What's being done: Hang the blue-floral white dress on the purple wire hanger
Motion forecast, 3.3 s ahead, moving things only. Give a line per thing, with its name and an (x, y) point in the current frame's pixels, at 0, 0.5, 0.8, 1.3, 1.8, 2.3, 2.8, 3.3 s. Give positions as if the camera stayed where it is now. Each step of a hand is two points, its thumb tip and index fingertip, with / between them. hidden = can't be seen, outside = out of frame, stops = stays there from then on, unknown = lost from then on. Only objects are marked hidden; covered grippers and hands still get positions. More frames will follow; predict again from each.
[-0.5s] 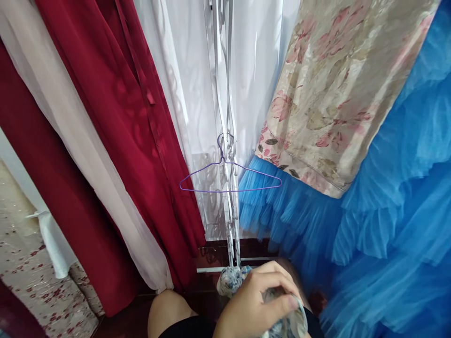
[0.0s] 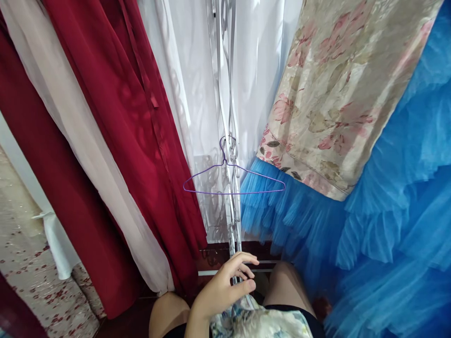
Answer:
blue-floral white dress: (259, 323) (276, 307) (247, 290) (220, 239) (219, 233) (239, 240) (234, 241) (230, 242)
left hand: (263, 287)/(265, 269) (235, 324)/(223, 315) (196, 265)/(192, 260) (187, 201)/(182, 200) (197, 186)/(196, 186) (191, 184)/(196, 181) unknown

